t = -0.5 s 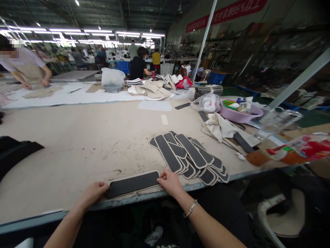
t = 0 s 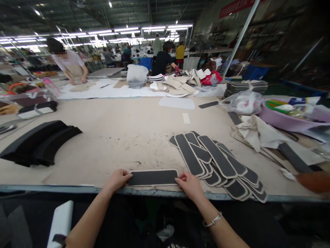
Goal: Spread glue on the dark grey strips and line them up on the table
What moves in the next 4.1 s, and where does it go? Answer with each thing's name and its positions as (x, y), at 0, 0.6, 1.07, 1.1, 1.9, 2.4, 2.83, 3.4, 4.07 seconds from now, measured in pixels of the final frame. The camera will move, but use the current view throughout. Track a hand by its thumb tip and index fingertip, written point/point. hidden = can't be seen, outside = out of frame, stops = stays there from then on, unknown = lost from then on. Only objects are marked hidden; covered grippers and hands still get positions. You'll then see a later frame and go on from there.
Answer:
left hand: (131, 175)/(127, 181) (132, 172)/(130, 178) (132, 172)/(129, 179) (132, 172)/(129, 179) (132, 174)/(130, 180) (132, 172)/(129, 179) (132, 172)/(129, 179) (132, 173)/(130, 178) (173, 194)/(168, 173)
right hand: (177, 179)/(179, 180) (178, 178)/(179, 180) (178, 177)/(178, 179) (178, 177)/(179, 179) (178, 178)/(179, 180) (177, 177)/(179, 178) (178, 177)/(179, 180) (151, 193)/(155, 172) (168, 188)/(167, 173)

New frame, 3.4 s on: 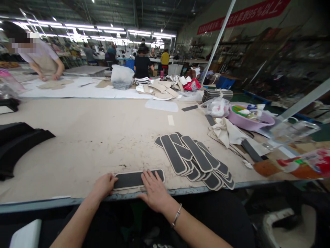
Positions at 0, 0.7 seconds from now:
left hand: (117, 178)/(114, 184) (159, 194)/(155, 174)
right hand: (138, 196)/(142, 175) (155, 189)/(154, 174)

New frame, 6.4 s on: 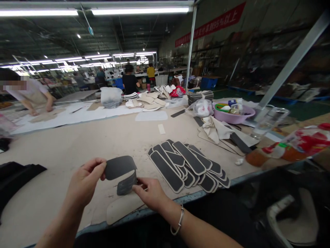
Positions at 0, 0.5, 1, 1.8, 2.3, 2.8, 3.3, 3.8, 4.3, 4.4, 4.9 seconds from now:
dark grey strip: (119, 167) (82, 153) (106, 184) (133, 201) (138, 201) (141, 201) (138, 202) (140, 201) stops
dark grey strip: (127, 184) (125, 183) (123, 182) (120, 180) stops
left hand: (104, 163)/(106, 166) (58, 160)/(55, 159) (73, 190)/(76, 186) (107, 207)/(103, 217) (109, 206)/(108, 214) (111, 210)/(110, 211) (112, 206)/(109, 208) (112, 207)/(108, 208) (111, 209)/(107, 209) (108, 208)/(105, 208) (143, 215)/(134, 196)
right hand: (135, 185)/(133, 186) (139, 167)/(138, 172) unknown

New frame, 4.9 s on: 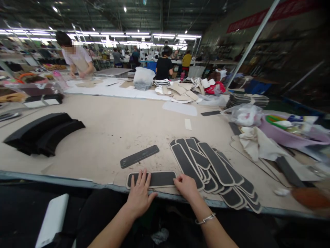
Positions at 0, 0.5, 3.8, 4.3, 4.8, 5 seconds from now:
dark grey strip: (153, 179) (152, 176) (200, 163) stops
dark grey strip: (140, 156) (140, 156) (140, 156) (134, 152) (126, 147) (122, 144)
beige backing piece: hidden hidden (249, 149) (248, 152) (249, 149) (191, 151)
left hand: (159, 192)/(153, 173) (153, 188)/(152, 172) unknown
right hand: (178, 179)/(180, 185) (154, 184)/(159, 167) (266, 167)/(269, 164) (258, 167)/(262, 164) (255, 163)/(252, 156) (208, 171)/(204, 157)

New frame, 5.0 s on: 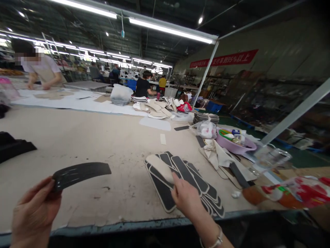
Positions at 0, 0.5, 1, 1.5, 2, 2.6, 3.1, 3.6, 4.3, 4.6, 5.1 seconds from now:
dark grey strip: (81, 172) (82, 190) (100, 206) (102, 201) (115, 196) (124, 195) stops
beige backing piece: (161, 169) (113, 204) (125, 196) stops
left hand: (56, 182)/(48, 178) (26, 202)/(22, 189) (58, 208)/(62, 193) (63, 213)/(68, 192) (82, 202)/(77, 201) (100, 195)/(94, 199) (98, 199)/(94, 202) stops
right hand: (176, 188)/(173, 174) (127, 207)/(134, 182) (144, 190)/(145, 188) (132, 222)/(141, 200) (149, 203)/(146, 207) (150, 195)/(153, 193) (150, 197)/(153, 197) (151, 197)/(153, 196) stops

